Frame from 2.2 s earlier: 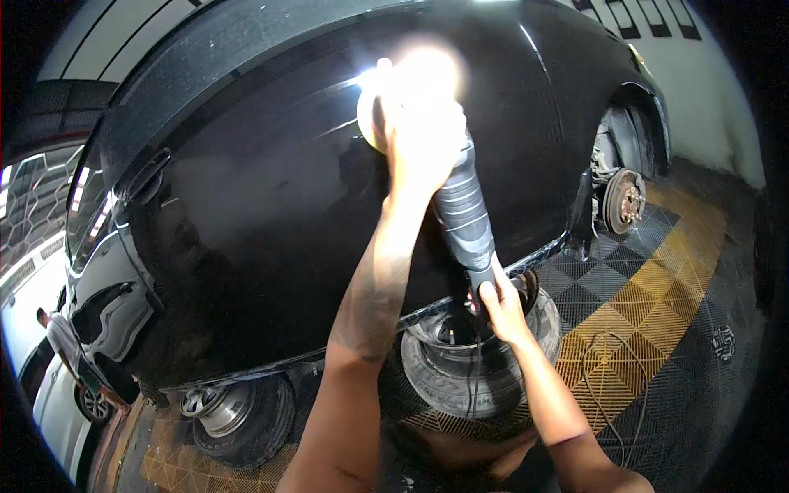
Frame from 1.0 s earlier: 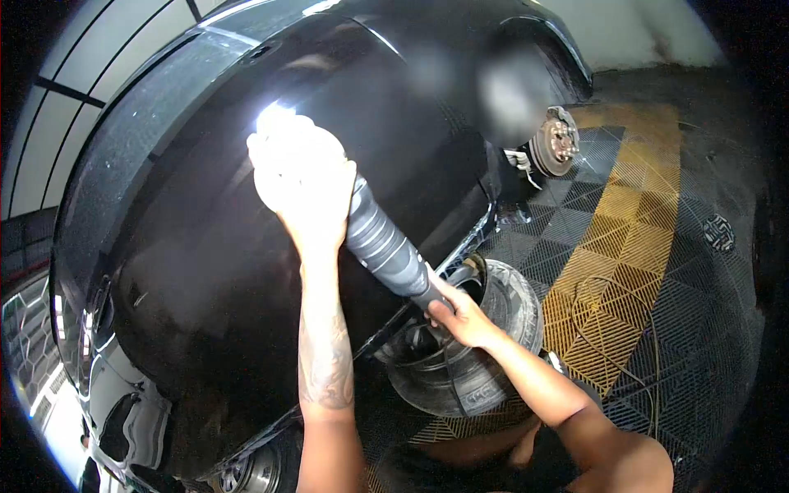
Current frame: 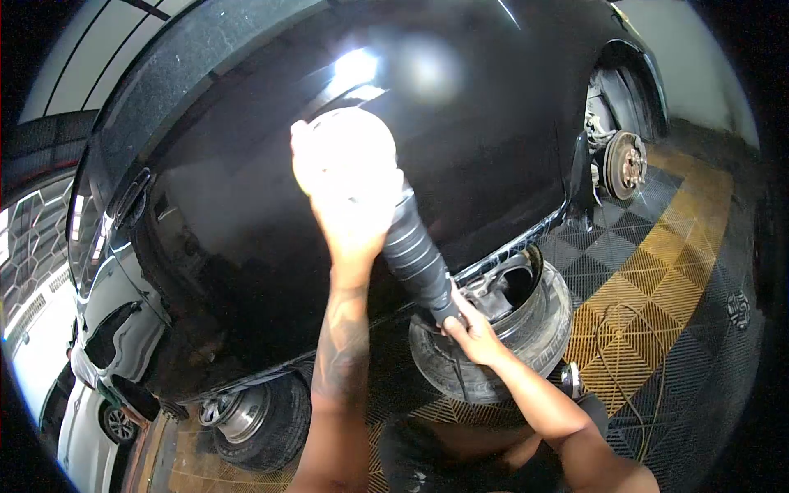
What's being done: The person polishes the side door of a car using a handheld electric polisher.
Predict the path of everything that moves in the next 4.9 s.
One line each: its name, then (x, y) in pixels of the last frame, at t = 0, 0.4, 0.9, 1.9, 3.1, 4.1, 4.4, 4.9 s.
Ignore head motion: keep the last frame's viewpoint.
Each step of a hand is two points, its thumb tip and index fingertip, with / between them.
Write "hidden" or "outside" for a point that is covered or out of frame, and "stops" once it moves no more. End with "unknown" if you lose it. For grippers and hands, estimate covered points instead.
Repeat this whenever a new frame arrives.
electric polisher with yellow pad: (397, 222) (351, 273) (514, 194) (346, 285) (529, 239) (455, 289) (537, 256) (475, 271)
left hand: (398, 173)/(326, 131) (348, 242)/(286, 197) (540, 153)/(539, 102) (344, 257)/(283, 215) (564, 209)/(575, 157) (492, 272)/(479, 230) (568, 232)/(582, 181) (498, 265)/(497, 218)
right hand: (443, 323)/(448, 282) (408, 352)/(410, 313) (507, 288)/(512, 260) (387, 364)/(394, 328) (492, 320)/(485, 301) (418, 379)/(423, 368) (469, 336)/(476, 323) (433, 366)/(436, 357)

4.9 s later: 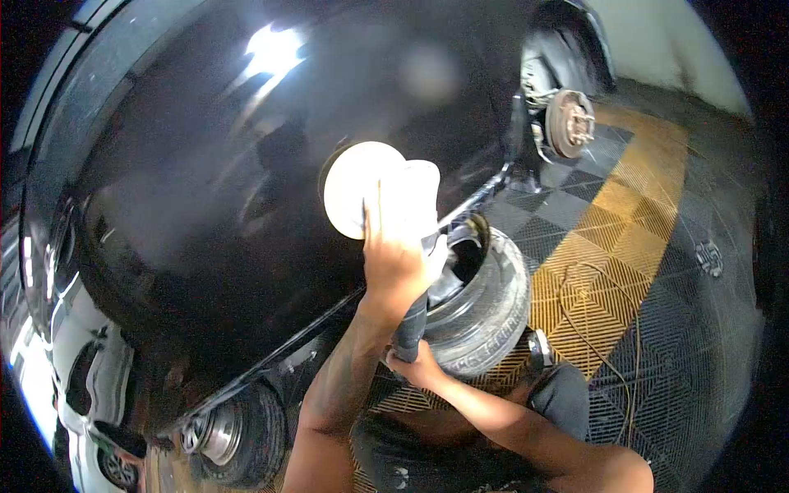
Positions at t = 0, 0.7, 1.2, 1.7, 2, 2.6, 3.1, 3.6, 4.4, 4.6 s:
electric polisher with yellow pad: (413, 253) (220, 266) (424, 106) (237, 151) (122, 225) (164, 176) (394, 49) (316, 80) (180, 178) (261, 134)
left hand: (436, 243)/(427, 190) (190, 210)/(102, 208) (440, 23)/outside (206, 58)/(170, 34) (103, 154)/(68, 135) (144, 105)/(109, 82) outside outside (157, 103)/(116, 79) (240, 34)/(195, 24)
right hand: (388, 358)/(389, 349) (315, 339)/(313, 268) (443, 193)/(460, 154) (288, 247)/(315, 171) (203, 317)/(197, 226) (260, 274)/(258, 192) (443, 156)/(460, 101) (371, 193)/(394, 128) (274, 277)/(276, 201) (342, 237)/(356, 166)

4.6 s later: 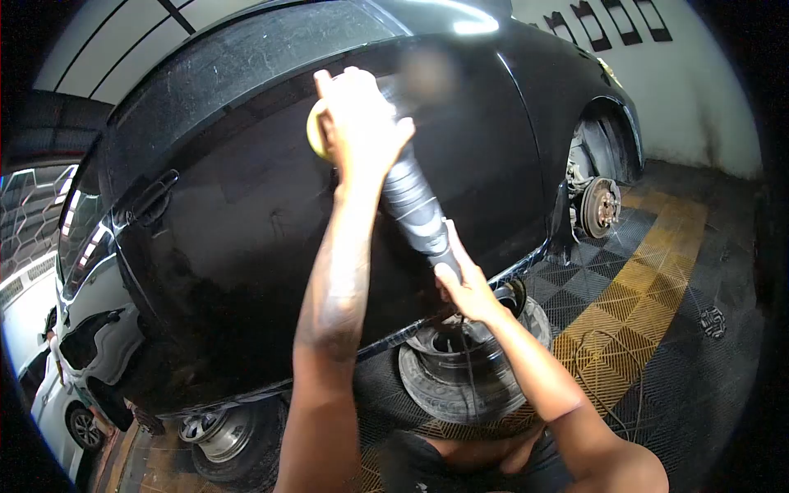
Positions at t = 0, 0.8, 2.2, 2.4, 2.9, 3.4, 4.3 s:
electric polisher with yellow pad: (402, 185) (410, 181) (352, 197) (398, 180) (358, 189) (289, 213) (381, 186)
left hand: (402, 112)/(373, 90) (416, 115)/(386, 70) (343, 124)/(318, 102) (398, 114)/(362, 86) (353, 116)/(309, 83) (278, 145)/(235, 113) (376, 112)/(344, 89)
right hand: (436, 269)/(452, 222) (437, 262)/(455, 219) (396, 281)/(407, 232) (431, 263)/(445, 217) (399, 270)/(413, 220) (342, 292)/(353, 238) (422, 271)/(434, 222)

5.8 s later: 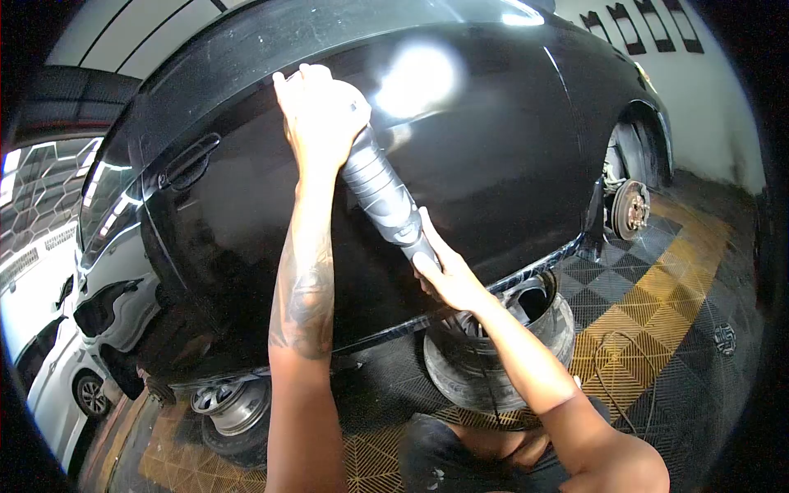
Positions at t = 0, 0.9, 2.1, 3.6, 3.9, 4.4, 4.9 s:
electric polisher with yellow pad: (369, 175) (490, 143) (384, 168) (475, 140) (401, 158) (291, 187) (325, 181)
left hand: (362, 109)/(328, 67) (492, 70)/(467, 56) (376, 104)/(343, 61) (467, 64)/(441, 31) (387, 69)/(351, 37) (282, 127)/(221, 94) (316, 117)/(260, 79)
right hand: (412, 261)/(424, 210) (513, 218)/(522, 184) (429, 253)/(440, 205) (502, 213)/(509, 180) (439, 232)/(450, 188) (346, 261)/(352, 208) (377, 260)/(386, 210)

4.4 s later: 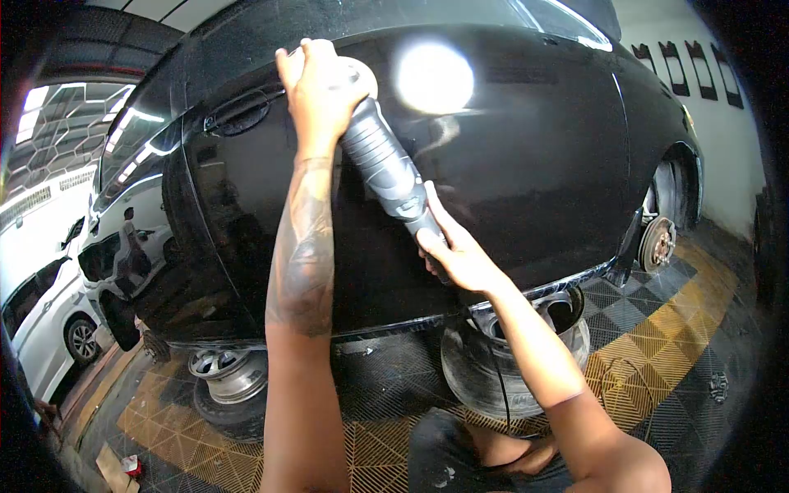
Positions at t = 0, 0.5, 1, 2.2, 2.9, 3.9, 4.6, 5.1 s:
electric polisher with yellow pad: (372, 150) (412, 152) (540, 142) (597, 163) (458, 164) (567, 175) (627, 190) (566, 180)
left hand: (371, 87)/(311, 38) (412, 86)/(359, 33) (544, 81)/(527, 40) (604, 104)/(593, 59) (460, 95)/(435, 47) (579, 119)/(571, 75) (637, 142)/(637, 98) (576, 123)/(568, 77)
right hand: (417, 239)/(428, 186) (449, 243)/(461, 195) (555, 227)/(564, 190) (605, 228)/(604, 204) (483, 258)/(496, 210) (570, 256)/(578, 221) (629, 244)/(624, 225) (571, 256)/(578, 225)

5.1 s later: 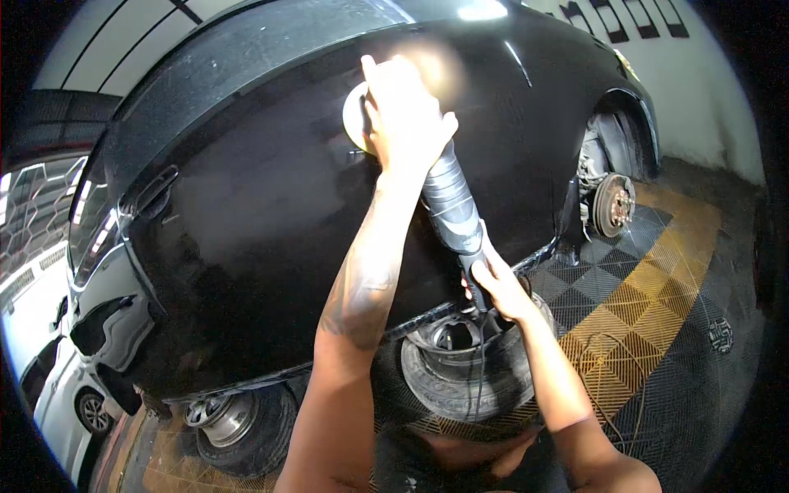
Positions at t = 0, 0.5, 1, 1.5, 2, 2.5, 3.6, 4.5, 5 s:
electric polisher with yellow pad: (441, 185) (298, 234) (297, 233) (448, 180) (523, 168) (426, 191) (360, 215) (479, 181) (344, 222)
left hand: (442, 116)/(413, 68) (284, 167)/(247, 139) (286, 169)/(236, 132) (457, 110)/(431, 74) (527, 109)/(512, 59) (434, 125)/(394, 75) (358, 151)/(329, 103) (484, 115)/(470, 71) (334, 150)/(307, 121)
right hand: (469, 266)/(481, 225) (353, 311)/(362, 261) (359, 312)/(363, 269) (473, 266)/(481, 228) (535, 241)/(532, 217) (457, 275)/(461, 241) (402, 304)/(411, 258) (498, 258)/(498, 229) (392, 304)/(401, 258)

